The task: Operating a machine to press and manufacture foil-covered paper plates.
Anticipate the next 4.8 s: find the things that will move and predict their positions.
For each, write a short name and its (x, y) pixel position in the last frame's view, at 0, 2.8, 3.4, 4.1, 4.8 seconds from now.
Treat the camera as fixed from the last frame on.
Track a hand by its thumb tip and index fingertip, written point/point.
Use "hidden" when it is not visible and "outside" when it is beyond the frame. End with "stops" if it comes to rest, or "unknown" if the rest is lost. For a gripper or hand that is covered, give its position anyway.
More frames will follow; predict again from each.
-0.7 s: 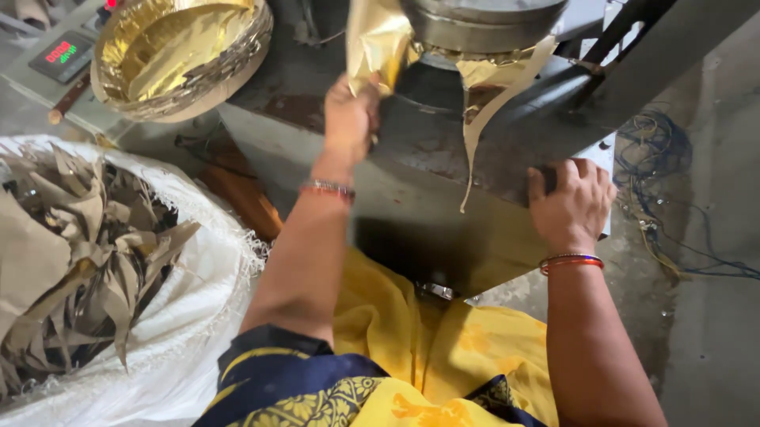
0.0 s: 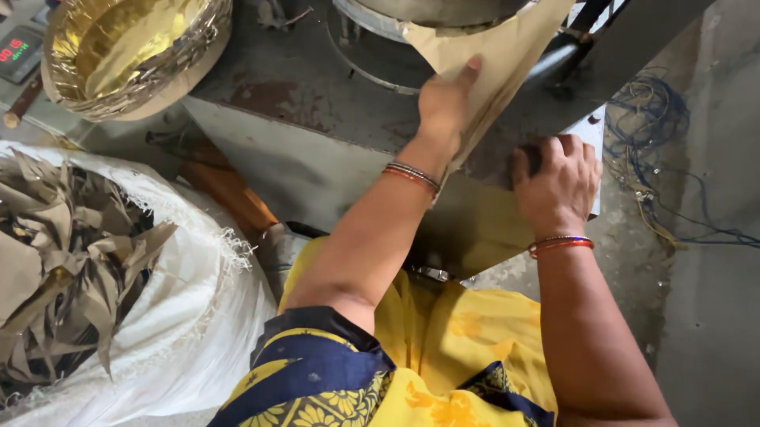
gold foil paper plate: hidden (468, 4) (384, 308) (391, 278) (422, 289)
left hand: (476, 61)/(473, 65) (419, 46)/(420, 7) (376, 334)/(394, 303) (401, 307)/(403, 301) (408, 307)/(414, 304)
right hand: (517, 154)/(533, 143) (522, 143)/(538, 133) (469, 236)/(477, 216) (415, 320)/(420, 304) (492, 317)/(539, 277)

